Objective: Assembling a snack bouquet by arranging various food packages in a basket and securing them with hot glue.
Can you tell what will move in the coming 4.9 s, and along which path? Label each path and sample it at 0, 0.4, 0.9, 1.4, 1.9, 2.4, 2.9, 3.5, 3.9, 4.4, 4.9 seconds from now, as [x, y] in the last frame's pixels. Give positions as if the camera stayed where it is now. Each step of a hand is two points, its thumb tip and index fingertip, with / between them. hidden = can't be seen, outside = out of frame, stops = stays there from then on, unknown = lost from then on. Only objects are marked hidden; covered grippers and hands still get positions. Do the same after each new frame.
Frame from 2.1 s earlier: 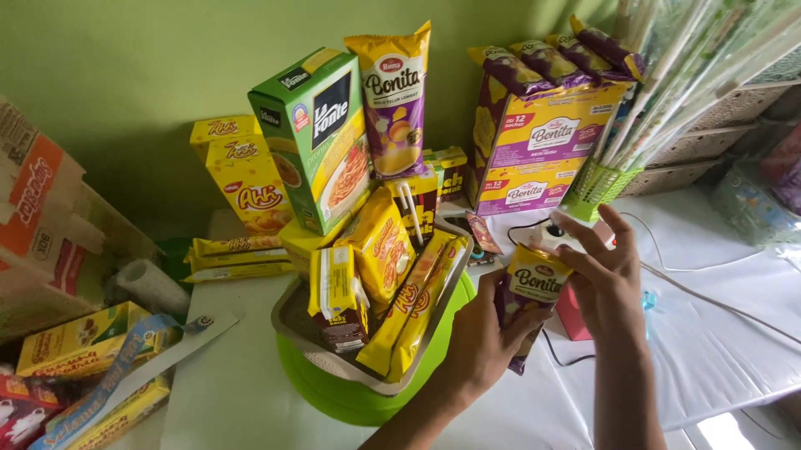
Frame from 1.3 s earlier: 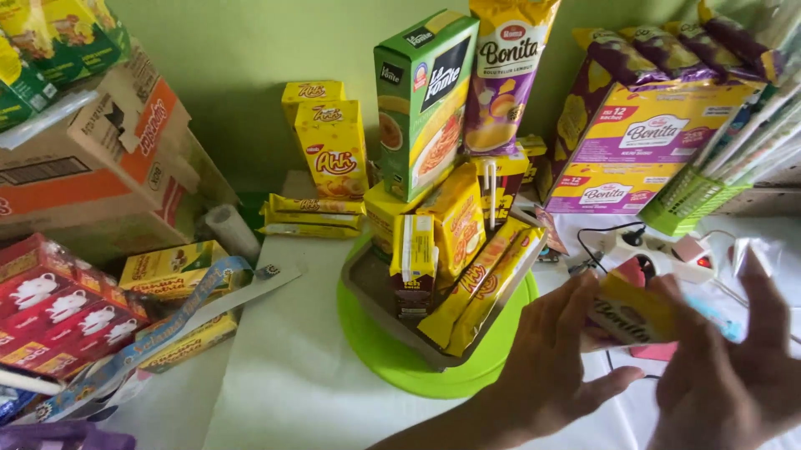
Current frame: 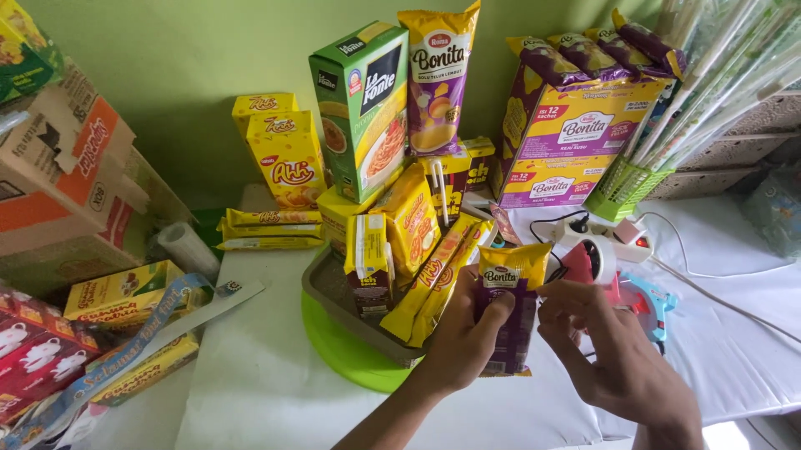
yellow and purple Bonita snack packet: [508, 309] [509, 313] [223, 310] [271, 188] [318, 169] [526, 222] [556, 200] [581, 194] [571, 143] [519, 121] [487, 130]
yellow and purple Bonita snack packet: [438, 80] [438, 80] [438, 80] [438, 80] [438, 80] [438, 80] [438, 80] [379, 63] [312, 40] [301, 71] [301, 71]
brown basket of arranged snack packages: [394, 285] [394, 285] [394, 285] [394, 285] [394, 285] [394, 285] [394, 285] [403, 282] [391, 276] [360, 290] [360, 290]
round lime green turntable: [382, 357] [382, 357] [382, 357] [382, 357] [382, 357] [382, 357] [407, 363] [398, 358] [396, 352] [323, 360] [323, 360]
left hand: [508, 298]/[501, 288] [514, 314]/[506, 293] [180, 261]/[278, 236] [233, 137]/[293, 147] [263, 119]/[310, 144] [421, 241]/[427, 184] [277, 271]/[293, 262] [370, 388]/[329, 344] [438, 429]/[408, 378] [429, 407]/[440, 384] [430, 407]/[440, 386]
right hand: [548, 329]/[545, 294] [586, 324]/[591, 299] [507, 292]/[512, 262] [460, 268]/[466, 244] [464, 262]/[467, 238] [502, 270]/[512, 242] [539, 238]/[542, 218] [564, 232]/[562, 218] [557, 194]/[563, 180] [513, 172]/[503, 155] [488, 176]/[478, 160]

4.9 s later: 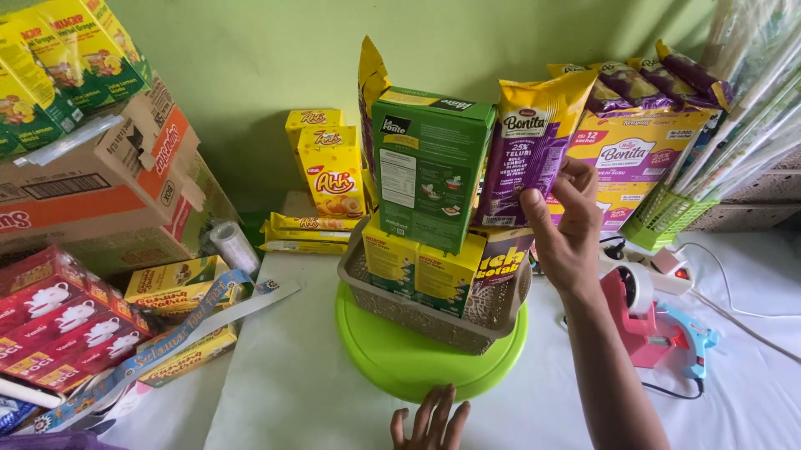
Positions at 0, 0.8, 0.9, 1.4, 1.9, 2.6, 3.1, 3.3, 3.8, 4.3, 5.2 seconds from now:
yellow and purple Bonita snack packet: [528, 153] [525, 149] [541, 137] [529, 262] [484, 305] [497, 303] [478, 311] [477, 319] [482, 317] [485, 318] [472, 292]
left hand: [453, 422]/[465, 402] [487, 291]/[485, 263] [488, 265]/[485, 235] [495, 317]/[476, 276] [471, 335]/[487, 302] [486, 353]/[487, 324] [473, 366]/[436, 278] [469, 371]/[475, 292] [474, 371]/[480, 290] [475, 373]/[476, 283] [473, 340]/[479, 274]
right hand: [527, 196]/[517, 180] [520, 197]/[516, 187] [535, 191]/[527, 172] [540, 322]/[539, 268] [515, 358]/[550, 301] [513, 346]/[521, 335] [479, 365]/[473, 352] [468, 378]/[461, 367] [466, 364]/[462, 354] [471, 367]/[465, 358] [463, 330]/[455, 318]

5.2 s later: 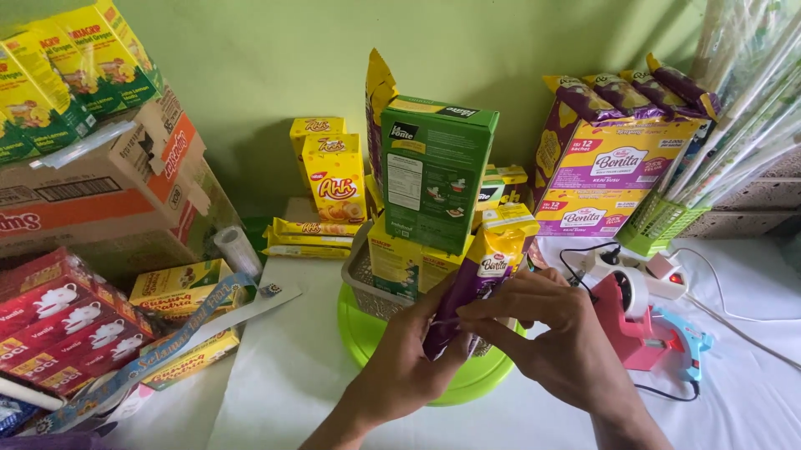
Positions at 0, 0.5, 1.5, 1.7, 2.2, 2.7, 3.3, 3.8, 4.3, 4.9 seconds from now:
yellow and purple Bonita snack packet: [476, 290] [473, 289] [589, 241] [543, 183] [557, 161] [548, 157] [518, 169] [509, 169] stops
left hand: [477, 335]/[481, 273] [479, 336]/[481, 274] [522, 277]/[527, 237] [490, 216]/[488, 184] [508, 188]/[503, 157] [479, 172]/[477, 131] [470, 184]/[458, 150] [466, 190]/[449, 149] [463, 186]/[444, 135] [470, 178]/[438, 136]
right hand: [467, 326]/[459, 315] [462, 320]/[455, 310] [541, 283]/[554, 251] [524, 225]/[533, 196] [541, 191]/[554, 161] [539, 183]/[541, 155] [510, 191]/[512, 167] [504, 191]/[506, 178] [502, 194]/[507, 171] [494, 194]/[504, 179]

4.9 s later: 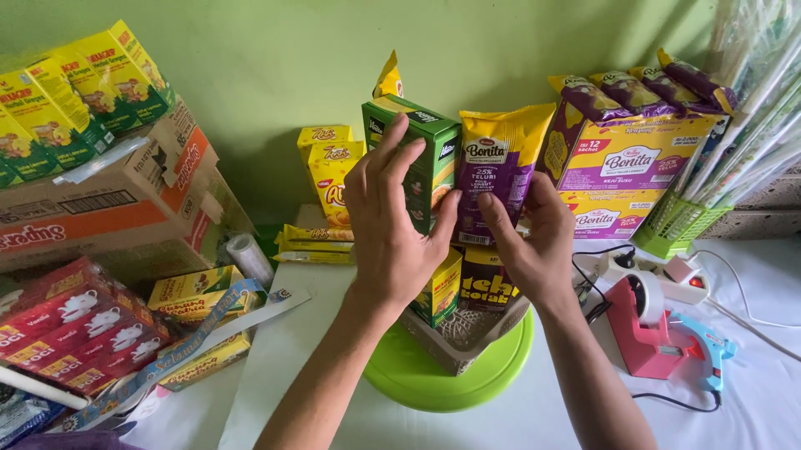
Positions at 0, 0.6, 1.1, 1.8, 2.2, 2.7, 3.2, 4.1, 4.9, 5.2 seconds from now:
yellow and purple Bonita snack packet: [496, 176] [492, 175] [492, 176] [437, 188] [388, 170] [386, 143] [384, 147] stops
yellow and purple Bonita snack packet: [388, 77] [388, 77] [388, 77] [440, 99] [493, 132] [515, 155] [515, 147] [515, 147] [516, 135] [515, 137]
brown basket of arranged snack packages: [453, 304] [453, 304] [453, 304] [439, 306] [441, 299] stops
left hand: [455, 186]/[418, 146] [448, 185]/[410, 143] [389, 222]/[351, 178] [315, 230]/[302, 193] [299, 229]/[307, 193] [408, 204]/[368, 158] [402, 210]/[368, 169] [411, 202]/[365, 160] [406, 208]/[391, 186] [405, 206]/[394, 196]
right hand: [483, 201]/[495, 185] [480, 209]/[495, 179] [549, 236]/[539, 221] [533, 324]/[509, 332] [532, 321]/[512, 371] [525, 319]/[499, 330] [518, 348]/[506, 332] [512, 199]/[550, 157] [485, 202]/[486, 174] [483, 204]/[485, 173]

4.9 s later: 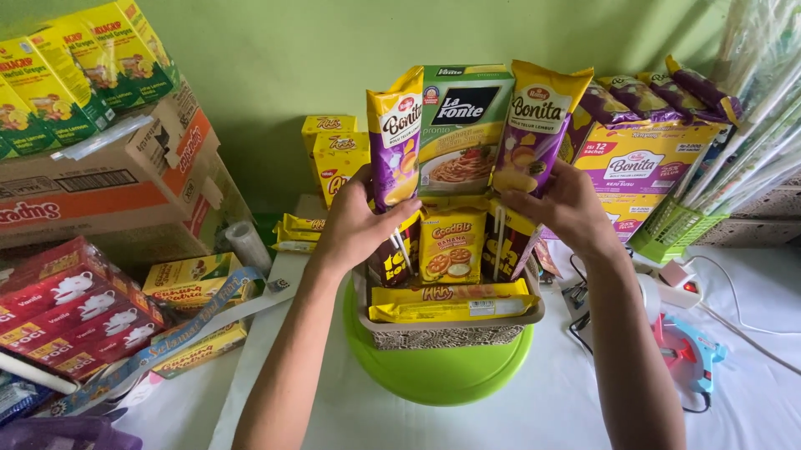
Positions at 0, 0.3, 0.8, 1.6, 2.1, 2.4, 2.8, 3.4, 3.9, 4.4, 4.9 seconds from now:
left hand: [421, 201]/[405, 178] [420, 199]/[408, 188] [424, 166]/[395, 136] [415, 167]/[396, 141] [415, 167]/[396, 142] [416, 168]/[395, 142] [414, 167]/[394, 141] [416, 168]/[396, 143] [410, 155]/[395, 139] [411, 181]/[393, 152] [408, 209]/[399, 172]
right hand: [499, 198]/[500, 170] [497, 200]/[499, 169] [503, 160]/[515, 130] [524, 148]/[527, 121] [530, 130]/[538, 96] [538, 126]/[541, 93] [540, 120]/[542, 85] [528, 122]/[538, 86] [511, 152]/[522, 128] [506, 187]/[529, 138] [516, 199]/[538, 147]

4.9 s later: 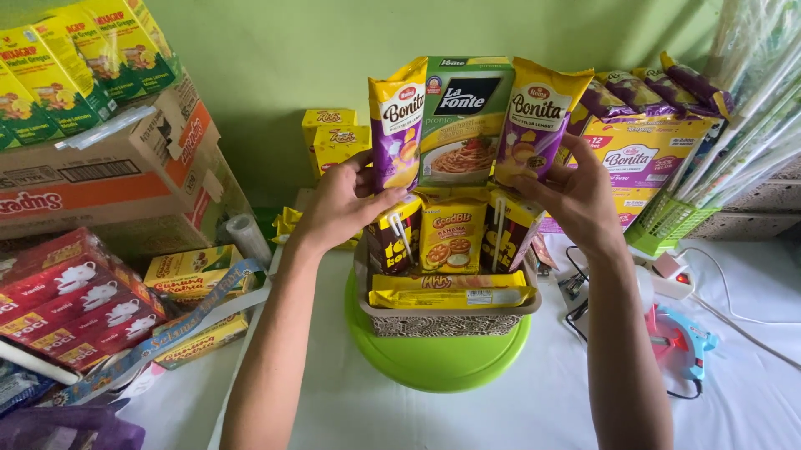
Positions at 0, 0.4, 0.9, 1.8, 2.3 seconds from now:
left hand: [412, 197]/[402, 161] [411, 188]/[408, 169] [410, 193]/[403, 163] [402, 197]/[409, 174] [390, 199]/[385, 160]
right hand: [515, 187]/[537, 137] [512, 190]/[533, 143] [537, 149]/[606, 110] [386, 64]/[401, 66] [385, 69]/[383, 47]

